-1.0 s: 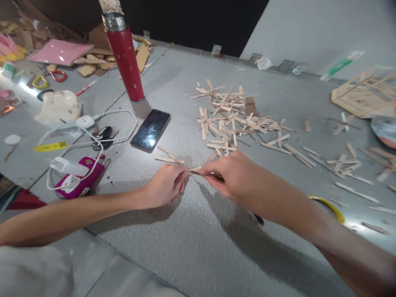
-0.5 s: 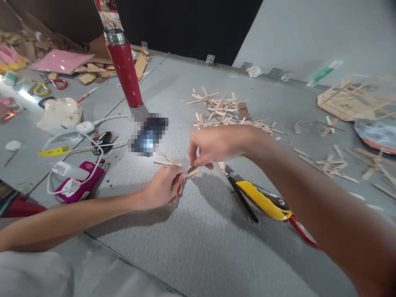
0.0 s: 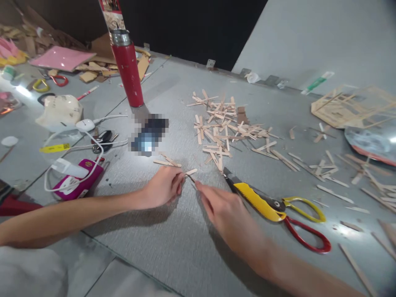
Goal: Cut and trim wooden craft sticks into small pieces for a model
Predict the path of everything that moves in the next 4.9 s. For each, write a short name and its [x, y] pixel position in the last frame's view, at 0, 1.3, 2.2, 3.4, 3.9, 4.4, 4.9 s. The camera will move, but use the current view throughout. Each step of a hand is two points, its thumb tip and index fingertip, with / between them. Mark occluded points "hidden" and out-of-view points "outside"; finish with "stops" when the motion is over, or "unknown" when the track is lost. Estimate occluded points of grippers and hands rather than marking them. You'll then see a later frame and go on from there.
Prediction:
wooden craft stick: [191, 172] [189, 170] [200, 181] [210, 198] [211, 202] [199, 186] [195, 191]
slim black and gold craft knife: [193, 181] [192, 176] [200, 185] [238, 176] [238, 178] [219, 197] [215, 204]
left hand: [184, 177]/[179, 190] [184, 175]/[180, 186] [190, 181]/[180, 194] [212, 201]/[207, 205] [212, 203]/[206, 205] [189, 185]/[183, 198] [190, 188]/[177, 200]
right hand: [208, 197]/[193, 188] [214, 191]/[196, 186] [234, 215]/[202, 192] [218, 188]/[219, 208] [218, 191]/[222, 214] [227, 200]/[224, 202] [227, 209]/[206, 193]

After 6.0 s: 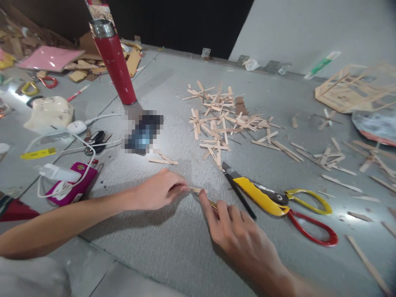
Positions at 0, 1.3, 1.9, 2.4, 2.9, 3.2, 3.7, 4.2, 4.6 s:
wooden craft stick: [195, 190] [193, 189] [193, 190] [190, 190] [190, 187] [193, 190] [194, 178] [208, 178] [208, 181]
slim black and gold craft knife: [212, 205] hidden hidden hidden hidden hidden [209, 192] [216, 196] [217, 196]
left hand: [191, 188]/[175, 201] [184, 188]/[173, 197] [184, 189]/[172, 199] [182, 188]/[171, 198] [178, 191]/[170, 200] [183, 190]/[172, 201] [184, 181]/[180, 192] [190, 186]/[189, 197] [186, 186]/[188, 199]
right hand: [226, 212]/[205, 192] [221, 198]/[216, 204] [225, 197]/[213, 196] [220, 196]/[215, 204] [217, 196]/[209, 200] [226, 195]/[216, 198] [246, 214]/[224, 210] [226, 212]/[214, 193] [238, 215]/[219, 192]

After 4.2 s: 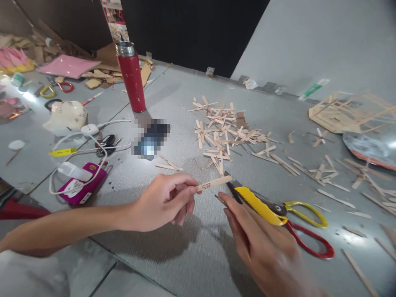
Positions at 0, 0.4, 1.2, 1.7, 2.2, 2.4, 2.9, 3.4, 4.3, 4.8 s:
wooden craft stick: [214, 183] [214, 186] [198, 197] [198, 197] [198, 198] [198, 197] [197, 198] [197, 198] [195, 196] [200, 197]
slim black and gold craft knife: [221, 200] [222, 202] [206, 202] [206, 201] [207, 202] [207, 201] [206, 201] [206, 201] [215, 204] [221, 206]
left hand: [198, 190]/[196, 200] [194, 189]/[195, 202] [188, 192]/[180, 205] [188, 193]/[179, 205] [187, 193]/[180, 205] [187, 193]/[179, 205] [188, 194]/[180, 204] [188, 194]/[180, 204] [187, 194]/[180, 203] [189, 197]/[182, 207]
right hand: [230, 216]/[219, 198] [241, 220]/[223, 197] [231, 209]/[218, 209] [228, 206]/[217, 208] [231, 211]/[216, 211] [229, 209]/[214, 209] [226, 207]/[214, 210] [225, 207]/[213, 208] [224, 200]/[214, 205] [252, 221]/[233, 219]

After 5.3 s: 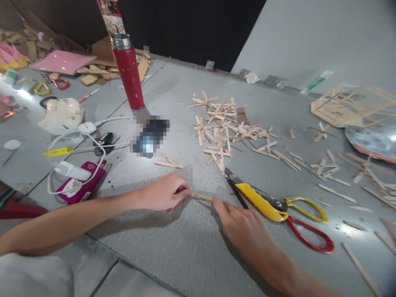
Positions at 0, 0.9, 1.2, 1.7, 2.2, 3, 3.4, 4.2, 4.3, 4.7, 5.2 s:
wooden craft stick: [200, 197] [200, 174] [197, 168] stops
slim black and gold craft knife: [209, 201] [216, 193] [213, 197] [212, 197] [213, 195] [258, 154] [269, 170] stops
left hand: [190, 193]/[180, 205] [191, 180]/[185, 196] [188, 177]/[185, 191] [189, 177]/[186, 190] [190, 177]/[187, 191] [192, 179]/[187, 189] stops
right hand: [231, 211]/[214, 206] [215, 196]/[209, 190] [212, 199]/[206, 189] [215, 202]/[203, 189] [217, 200]/[205, 186] [253, 167]/[247, 166] [239, 171]/[234, 173] stops

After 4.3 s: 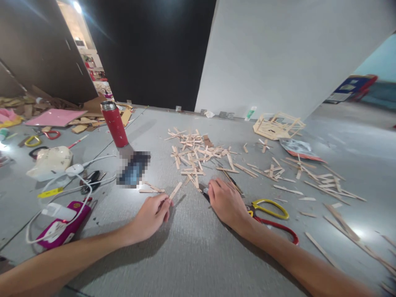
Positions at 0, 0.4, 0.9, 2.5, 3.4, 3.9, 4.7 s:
yellow and black utility knife: [223, 200] [223, 200] [223, 200] [226, 193] [223, 203] [200, 188] [201, 196]
thin black pen: [207, 197] [207, 197] [207, 197] hidden [237, 241] [247, 227] [247, 227]
right hand: [211, 187]/[209, 191] [211, 187]/[209, 191] [210, 186]/[209, 192] [215, 186]/[212, 192] [226, 196]/[220, 198] [206, 202]/[197, 189] [202, 207]/[192, 193]

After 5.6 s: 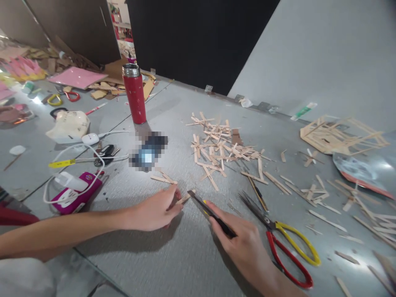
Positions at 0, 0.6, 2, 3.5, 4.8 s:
wooden craft stick: [187, 196] [191, 201] [195, 202] stops
yellow and black utility knife: [215, 217] [223, 219] [221, 230] [220, 231] [224, 227]
left hand: [184, 205]/[180, 204] [185, 209]/[183, 208] [184, 218]/[188, 222] stops
right hand: [215, 218]/[203, 201] [223, 222]/[210, 204] [222, 235]/[208, 214] [222, 237]/[207, 214] [235, 238]/[202, 217]

